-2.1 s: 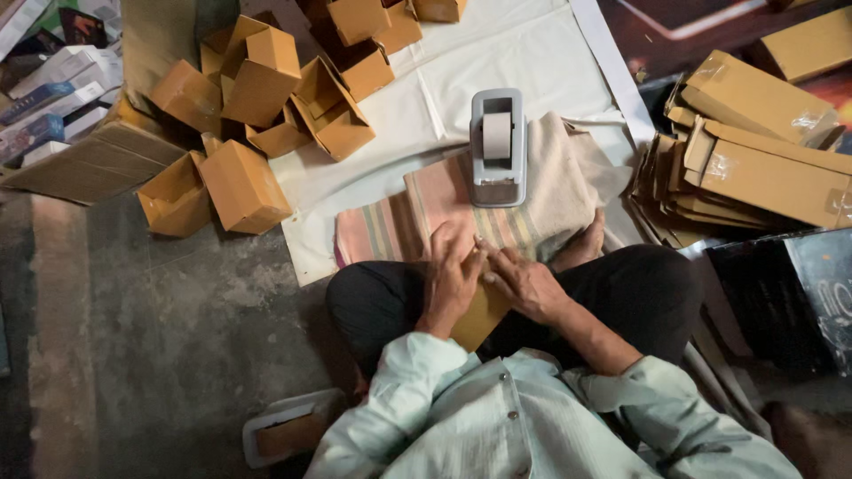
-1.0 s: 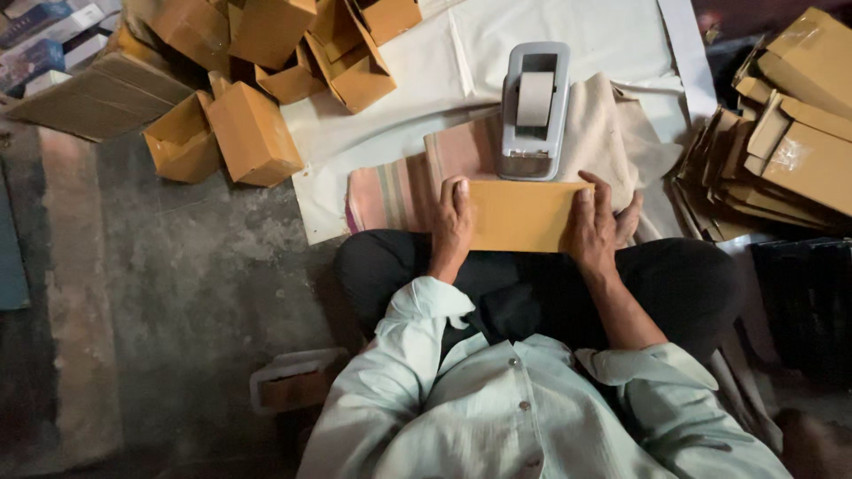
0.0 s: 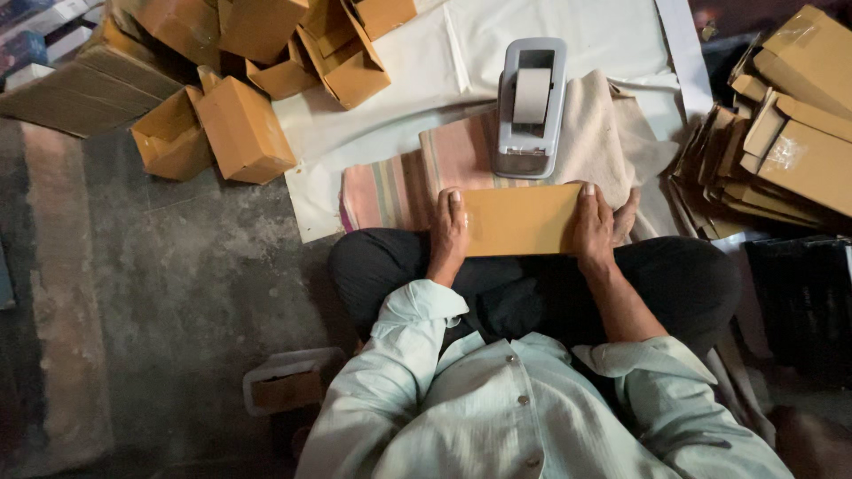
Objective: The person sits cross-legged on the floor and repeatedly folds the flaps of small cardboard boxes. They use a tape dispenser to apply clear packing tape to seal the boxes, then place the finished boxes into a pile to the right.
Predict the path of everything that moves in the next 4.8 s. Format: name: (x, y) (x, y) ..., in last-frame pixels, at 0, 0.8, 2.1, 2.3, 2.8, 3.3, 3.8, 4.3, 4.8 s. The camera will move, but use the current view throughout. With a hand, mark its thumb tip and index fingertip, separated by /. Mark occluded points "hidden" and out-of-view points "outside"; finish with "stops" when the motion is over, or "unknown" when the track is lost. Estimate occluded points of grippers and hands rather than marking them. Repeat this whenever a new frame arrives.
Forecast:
flat brown cardboard box: (519, 220) (532, 203) (515, 223) (516, 222) (518, 229) (514, 231) (511, 235) (518, 224) (519, 226)
left hand: (456, 194)/(461, 191) (478, 221)/(467, 191) (466, 188)/(458, 188) (484, 203)/(462, 188) (533, 270)/(510, 197) (540, 265)/(526, 195) (526, 269)/(511, 199) (511, 264)/(502, 187) (505, 265)/(484, 193)
right hand: (592, 193)/(593, 190) (607, 187)/(601, 183) (584, 193)/(580, 195) (575, 195)/(575, 191) (558, 200)/(559, 191) (562, 198)/(558, 193) (560, 198)/(554, 195) (580, 194)/(569, 189) (574, 193)/(569, 185)

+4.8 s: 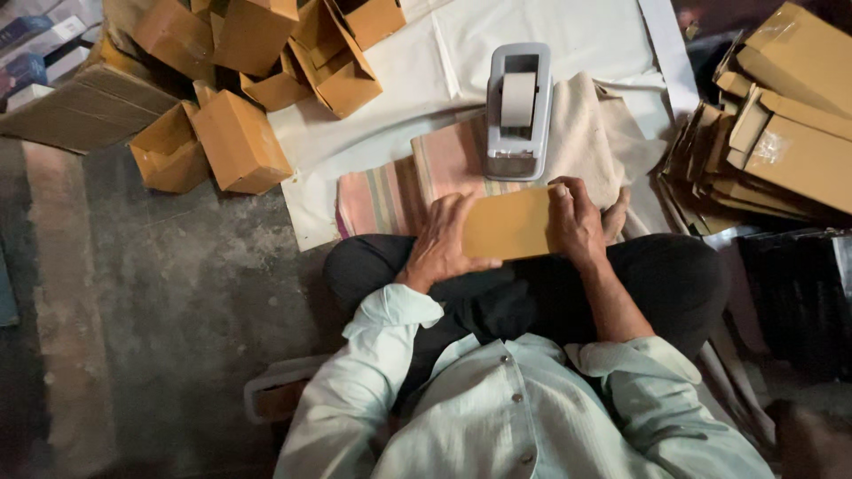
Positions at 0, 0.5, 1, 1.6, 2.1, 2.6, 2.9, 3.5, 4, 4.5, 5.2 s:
flat brown cardboard box: (507, 224) (499, 218) (497, 220) (506, 218) (781, 56) outside stops
flat brown cardboard box: (800, 150) (800, 150) (800, 150) (800, 150) (800, 150) (800, 150) (800, 150) (800, 150) (695, 118) hidden (458, 262)
left hand: (494, 262)/(471, 191) (439, 192)/(445, 183) (495, 217)/(433, 179) (486, 201)/(451, 189) (469, 211)/(466, 209) (524, 251)/(500, 237) (539, 254)/(521, 249) (545, 254)/(525, 251) (541, 253)/(522, 249) (519, 205)/(519, 190) (479, 232)/(453, 193)
right hand: (561, 189)/(555, 181) (550, 196)/(556, 178) (547, 195)/(555, 179) (535, 197)/(553, 182) outside (621, 152)/(622, 150) (609, 170)/(612, 167) (748, 170)/(816, 96) (772, 163)/(810, 127) (697, 150)/(737, 103) (516, 221)/(528, 184)

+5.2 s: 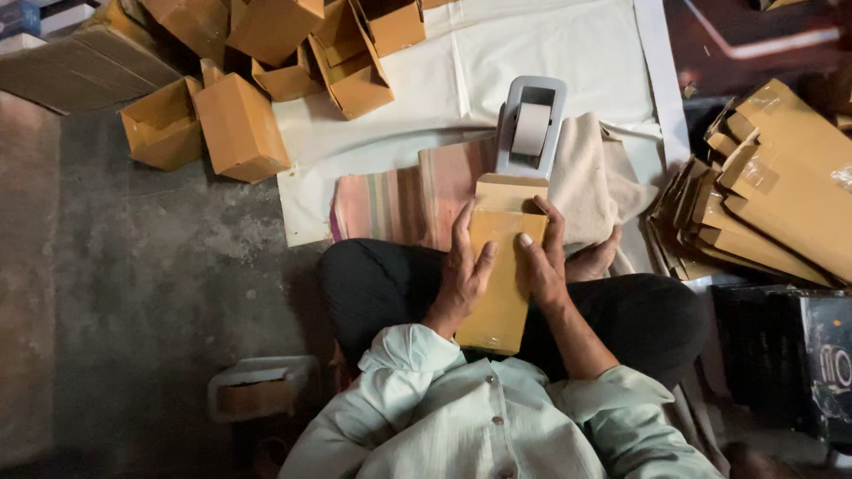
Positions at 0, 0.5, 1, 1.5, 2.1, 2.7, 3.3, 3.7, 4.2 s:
flat brown cardboard box: (501, 273) (501, 287) (511, 287) (506, 282) (515, 275) (513, 264) stops
left hand: (493, 244)/(470, 202) (470, 226)/(472, 225) (507, 227)/(498, 211) (523, 222)/(512, 212) (530, 212)/(521, 195) (511, 210)/(512, 205) (517, 215)/(507, 209) (514, 207)/(509, 210) (523, 202)/(522, 214)
right hand: (524, 238)/(539, 203) (535, 235)/(543, 208) (536, 244)/(539, 225) (549, 220)/(564, 199) (532, 170)/(552, 174) (538, 230)/(561, 223) (528, 231)/(573, 225) (526, 229)/(524, 231) (524, 234)/(528, 227)

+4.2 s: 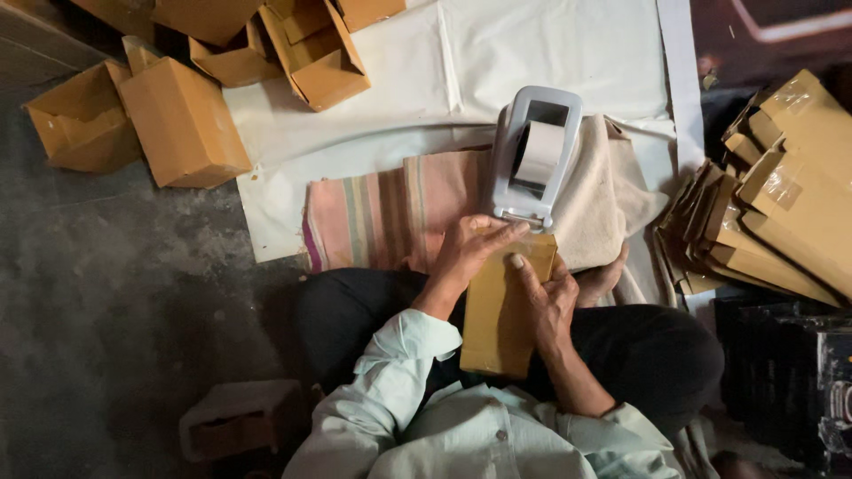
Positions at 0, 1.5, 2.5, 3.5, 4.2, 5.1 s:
flat brown cardboard box: (506, 303) (490, 313) (485, 330) (493, 270) (487, 281) (474, 269)
left hand: (521, 227)/(518, 232) (531, 224)/(525, 219) (506, 297)/(486, 260) (416, 232)/(422, 239) (563, 330)/(590, 251) (563, 289)/(556, 227)
right hand: (520, 259)/(524, 244) (514, 258)/(508, 251) (478, 293)/(499, 277) (548, 275)/(584, 243) (548, 277)/(556, 251) (535, 253)/(530, 242)

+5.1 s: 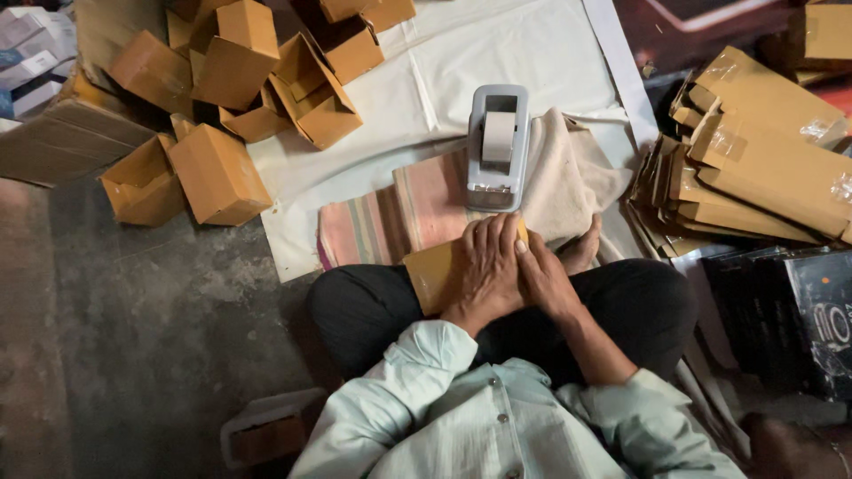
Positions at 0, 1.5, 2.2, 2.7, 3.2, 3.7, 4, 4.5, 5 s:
flat brown cardboard box: (467, 267) (468, 266) (492, 243) (501, 247) (496, 249) (505, 243) (496, 246) (496, 254) (496, 256)
left hand: (541, 266)/(518, 209) (535, 278)/(512, 203) (453, 226)/(425, 204) (440, 223)/(447, 210) (442, 228)/(442, 223) (460, 237)/(440, 207) (448, 225)/(440, 212) (434, 218)/(446, 229) (527, 293)/(489, 219)
right hand: (520, 250)/(518, 245) (518, 237)/(520, 207) (543, 227)/(546, 212) (570, 221)/(555, 219) (550, 222)/(551, 210) (558, 216)/(556, 209) (549, 221)/(550, 211) (551, 225)/(544, 220) (543, 224)/(547, 214)

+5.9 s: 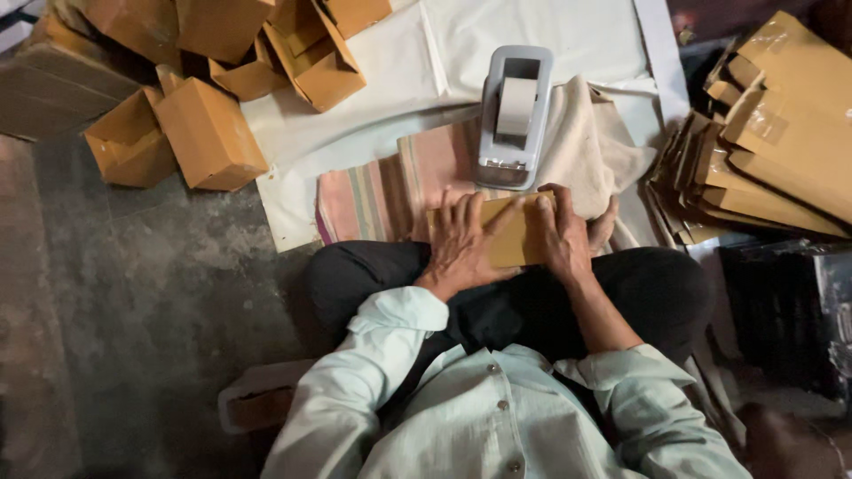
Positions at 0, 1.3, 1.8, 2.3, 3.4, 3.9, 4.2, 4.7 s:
flat brown cardboard box: (495, 233) (509, 220) (497, 216) (497, 220) (500, 220) (505, 225) (531, 217) outside
left hand: (519, 274)/(516, 199) (540, 257)/(507, 186) (550, 254)/(538, 177) (547, 250)/(538, 178) (495, 265)/(483, 190) (495, 271)/(486, 199) (519, 277)/(489, 200) (482, 227)/(460, 172)
right hand: (546, 203)/(544, 189) (528, 202)/(555, 185) (539, 193)/(552, 175) (540, 202)/(537, 187) (534, 205)/(535, 189) (534, 217)/(558, 181) (583, 207)/(605, 165) outside

